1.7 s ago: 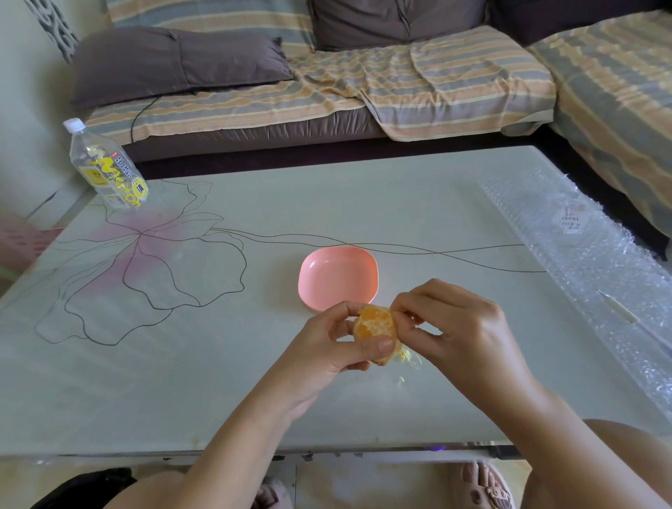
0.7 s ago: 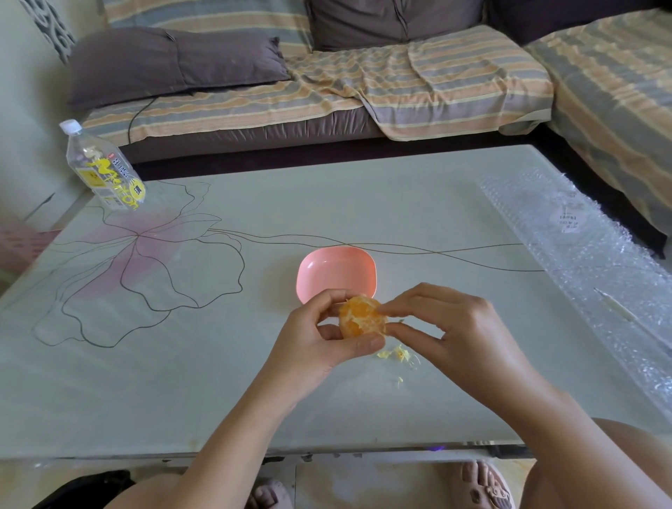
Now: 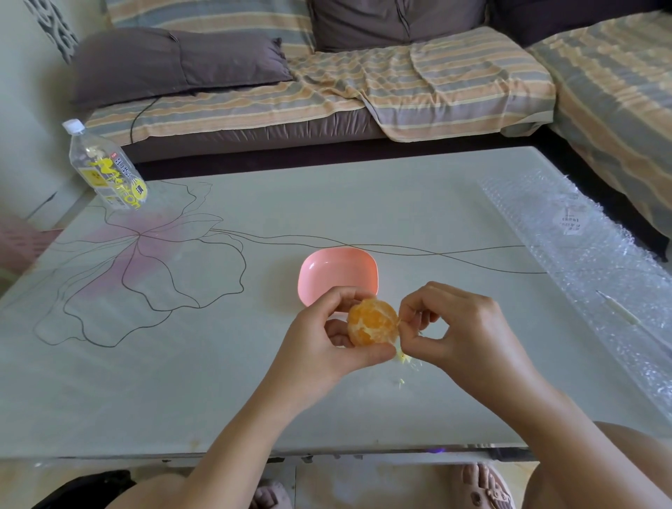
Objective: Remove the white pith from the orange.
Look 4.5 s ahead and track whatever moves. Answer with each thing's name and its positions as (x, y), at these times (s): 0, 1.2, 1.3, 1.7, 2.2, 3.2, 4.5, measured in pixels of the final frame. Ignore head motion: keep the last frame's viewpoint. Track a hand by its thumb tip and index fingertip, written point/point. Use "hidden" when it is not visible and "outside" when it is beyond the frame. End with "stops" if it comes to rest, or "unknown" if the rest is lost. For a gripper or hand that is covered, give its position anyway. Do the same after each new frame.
peeled orange: (373, 323) (355, 308) (356, 310) (362, 314) (373, 315) (350, 309) (373, 313)
left hand: (400, 357)/(381, 299) (387, 329)/(361, 286) (389, 327)/(361, 287) (386, 332)/(367, 292) (398, 338)/(377, 292) (383, 330)/(357, 289) (379, 356)/(375, 302)
right hand: (406, 334)/(405, 332) (403, 311)/(396, 307) (397, 314)/(386, 310) (388, 320)/(381, 318) (399, 325)/(399, 328) (406, 328)/(420, 326) (399, 317)/(379, 292)

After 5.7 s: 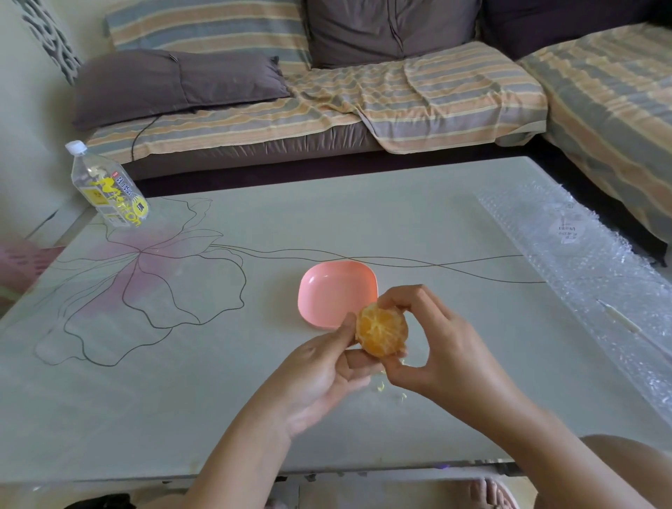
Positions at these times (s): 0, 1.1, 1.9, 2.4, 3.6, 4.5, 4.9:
peeled orange: (381, 330) (368, 314) (368, 332) (363, 327) (371, 326) (369, 325) (386, 338)
left hand: (356, 312)/(393, 336) (381, 347)/(369, 291) (381, 361)/(377, 308) (387, 355)/(366, 303) (396, 359)/(375, 303) (387, 359)/(373, 296) (402, 374)/(394, 307)
right hand: (385, 358)/(380, 311) (398, 322)/(391, 319) (391, 344)/(381, 319) (385, 337)/(385, 335) (395, 327)/(398, 332) (409, 324)/(436, 325) (395, 361)/(387, 298)

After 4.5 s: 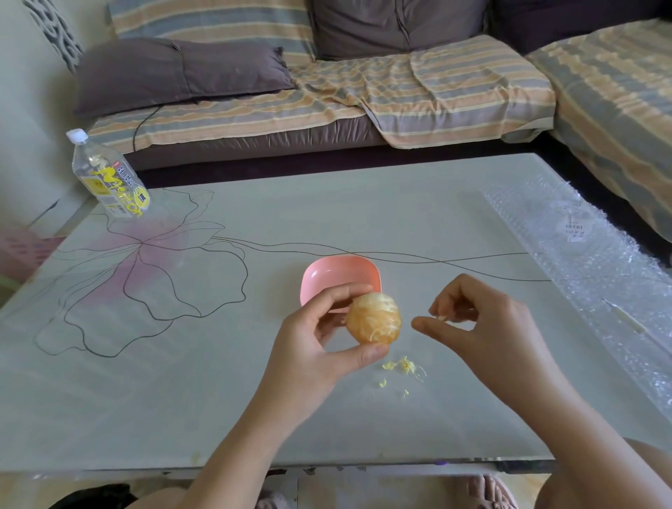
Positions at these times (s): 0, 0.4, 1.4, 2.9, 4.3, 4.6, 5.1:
peeled orange: (374, 320) (392, 334) (418, 326) (380, 322) (388, 313) (395, 316) (378, 313)
left hand: (392, 355)/(379, 291) (407, 371)/(400, 302) (383, 356)/(377, 328) (367, 318)/(394, 321) (392, 315)/(399, 309) (391, 320)/(405, 312) (369, 304)/(402, 304)
right hand: (414, 320)/(441, 322) (400, 358)/(393, 294) (411, 358)/(405, 306) (406, 314)/(402, 320) (430, 305)/(422, 320) (424, 305)/(420, 318) (415, 305)/(422, 308)

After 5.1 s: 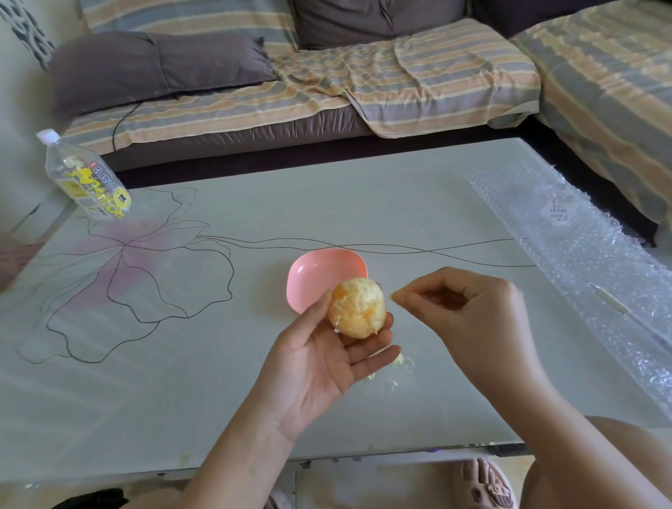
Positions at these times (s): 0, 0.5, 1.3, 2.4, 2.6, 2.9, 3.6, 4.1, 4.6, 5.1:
peeled orange: (357, 307) (345, 307) (357, 320) (359, 319) (364, 319) (364, 317) (346, 305) (348, 309) (347, 311) (335, 310)
left hand: (345, 299)/(383, 297) (330, 291)/(362, 304) (344, 308)/(367, 316) (349, 308)/(369, 313) (354, 307)/(373, 310) (355, 313)/(380, 294) (355, 321)/(351, 294) (371, 332)/(354, 296) (372, 341)/(345, 294) (359, 339)/(331, 292)
right hand: (396, 298)/(402, 301) (425, 296)/(402, 296) (381, 311)/(377, 317) (391, 304)/(383, 316) (394, 303)/(387, 312) (401, 289)/(396, 294) (393, 299)/(382, 286) (364, 330)/(354, 320) (408, 330)/(418, 322) (399, 322)/(379, 323)

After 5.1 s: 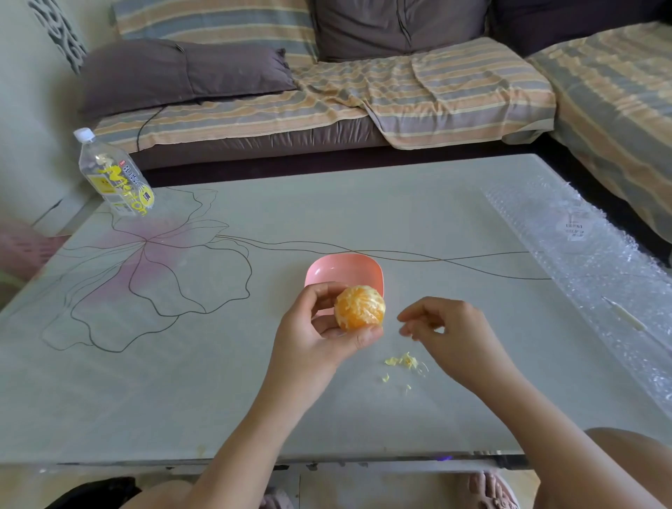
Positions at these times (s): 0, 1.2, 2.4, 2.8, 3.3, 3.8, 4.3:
peeled orange: (359, 309) (377, 314) (372, 326) (377, 329) (362, 317) stops
left hand: (383, 337)/(355, 292) (394, 343)/(379, 290) (389, 350)/(384, 302) (398, 355)/(389, 303) (392, 338)/(372, 303) (394, 337)/(368, 304) (388, 340)/(375, 290)
right hand: (417, 325)/(398, 325) (417, 315)/(410, 307) (397, 321)/(390, 321) (410, 327)/(405, 331) (446, 324)/(428, 323) (441, 315)/(423, 312) (381, 331)/(388, 320)

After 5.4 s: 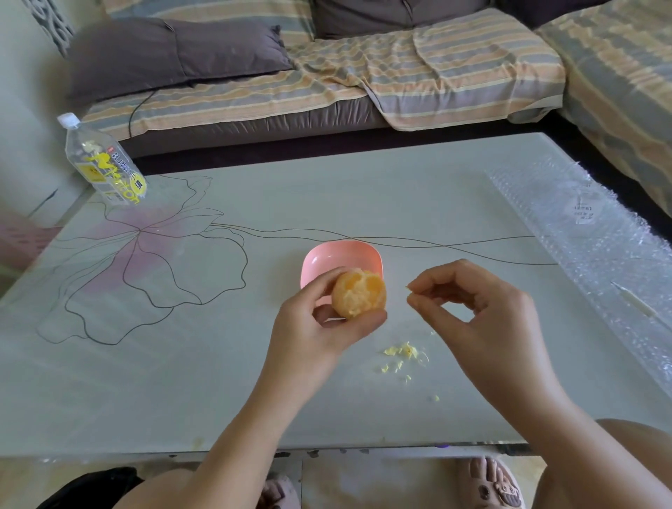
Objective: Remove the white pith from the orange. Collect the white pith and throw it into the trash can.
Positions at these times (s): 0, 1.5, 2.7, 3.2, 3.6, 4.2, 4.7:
peeled orange: (358, 295) (341, 257) (339, 279) stops
pile of white pith scraps: (404, 354) (404, 354) (404, 354) (412, 370) (418, 384) (428, 407) (423, 428)
left hand: (390, 316)/(367, 278) (357, 270)/(338, 249) (320, 354)/(317, 325) (320, 406)/(323, 378) (321, 415)/(323, 388) (345, 438)/(361, 439) (376, 455)/(412, 471)
right hand: (413, 303)/(411, 293) (466, 323)/(450, 309) (439, 353)/(434, 316) (394, 393)/(379, 359) (431, 438)/(400, 406) (444, 403)/(411, 369) (466, 429)/(422, 395)

